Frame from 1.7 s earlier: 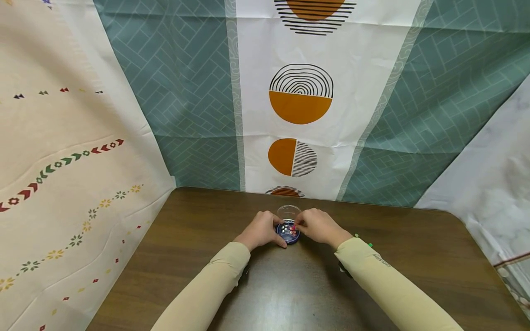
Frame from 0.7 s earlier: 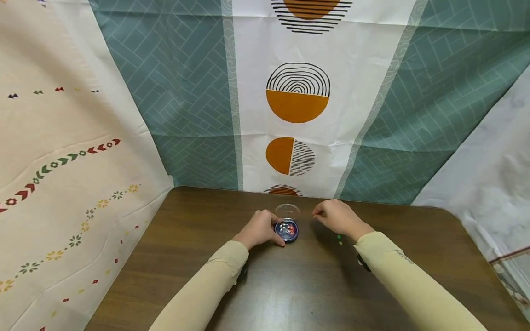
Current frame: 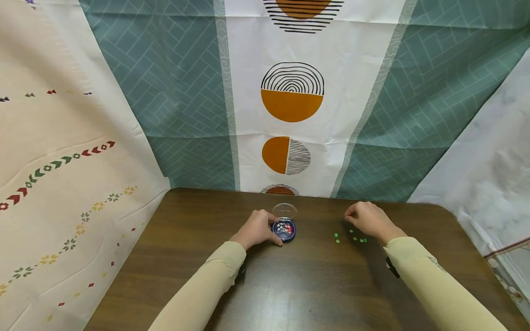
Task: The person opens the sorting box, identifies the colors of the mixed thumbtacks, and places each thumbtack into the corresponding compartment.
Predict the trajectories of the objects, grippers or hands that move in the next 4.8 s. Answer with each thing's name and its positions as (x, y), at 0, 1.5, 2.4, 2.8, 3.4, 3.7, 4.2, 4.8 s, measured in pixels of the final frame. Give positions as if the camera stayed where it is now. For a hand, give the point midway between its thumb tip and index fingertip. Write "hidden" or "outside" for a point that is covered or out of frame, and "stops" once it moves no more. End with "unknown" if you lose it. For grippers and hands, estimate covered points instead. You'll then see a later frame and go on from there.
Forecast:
yellow-green thumbtack: (351, 231) (349, 230) (315, 221) (294, 223) (286, 230) stops
right hand: (343, 219) (347, 231) (313, 222) (293, 227) (283, 233) (283, 233) (285, 232) (319, 219)

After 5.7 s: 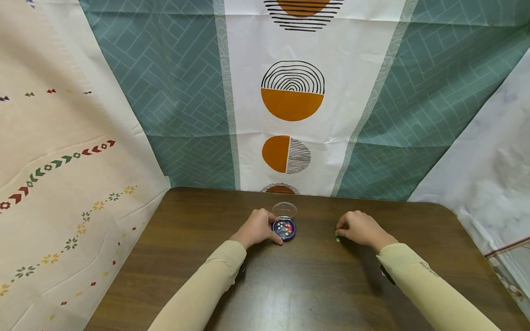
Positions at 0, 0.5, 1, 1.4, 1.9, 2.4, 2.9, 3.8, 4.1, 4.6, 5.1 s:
green thumbtack: (336, 234) (336, 234) (335, 232) (331, 228) (320, 222) (305, 218) (289, 226) (284, 230) stops
right hand: (335, 234) (336, 235) (334, 234) (330, 230) (319, 223) (304, 220) (288, 227) (281, 233) (280, 233) (281, 233) (294, 226)

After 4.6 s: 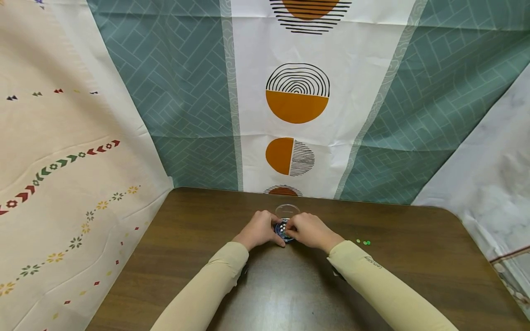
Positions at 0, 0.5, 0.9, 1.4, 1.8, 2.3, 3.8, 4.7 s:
green thumbtack: (341, 243) (341, 243) (341, 243) (341, 243) (341, 243) (342, 244) (313, 227) (289, 230)
right hand: (284, 235) (297, 228) (321, 229) (339, 238) (340, 244) (340, 244) (311, 229) (288, 232)

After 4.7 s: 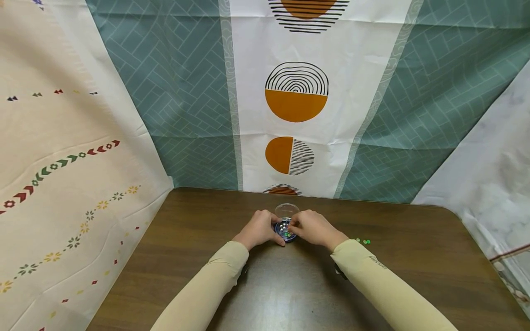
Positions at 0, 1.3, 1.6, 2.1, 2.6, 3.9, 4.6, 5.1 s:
bright green thumbtack: (369, 242) (369, 242) (369, 242) (369, 242) (369, 242) (367, 241) (358, 226) (334, 213)
right hand: (287, 231) (286, 232) (309, 227) (350, 227) (369, 240) (368, 244) (359, 227) (333, 215)

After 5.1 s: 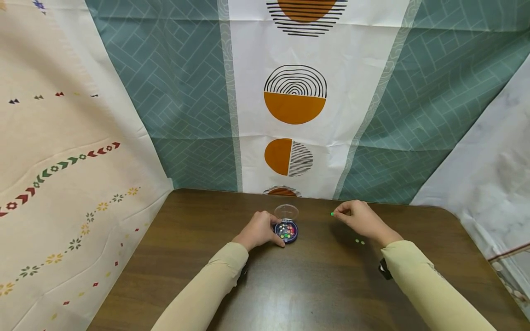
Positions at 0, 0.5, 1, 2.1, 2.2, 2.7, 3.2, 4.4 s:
bright green thumbtack: (333, 214) (304, 220) (286, 232) (283, 236) stops
right hand: (332, 216) (303, 222) (284, 233) (309, 226) (317, 224) (358, 229) (364, 239) (362, 242)

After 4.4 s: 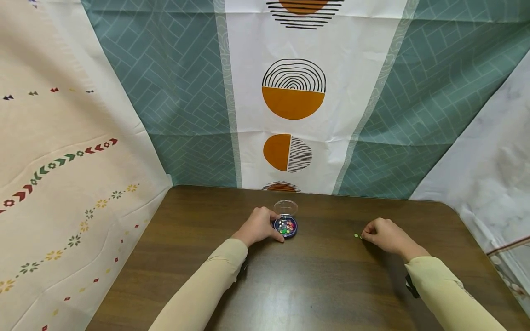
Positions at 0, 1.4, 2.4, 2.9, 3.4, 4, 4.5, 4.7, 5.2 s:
light green thumbtack: (361, 237) (325, 217) (286, 226) stops
right hand: (361, 238) (324, 218) (284, 229) (283, 232) (284, 231) (316, 219) (348, 222) (354, 229) (355, 236)

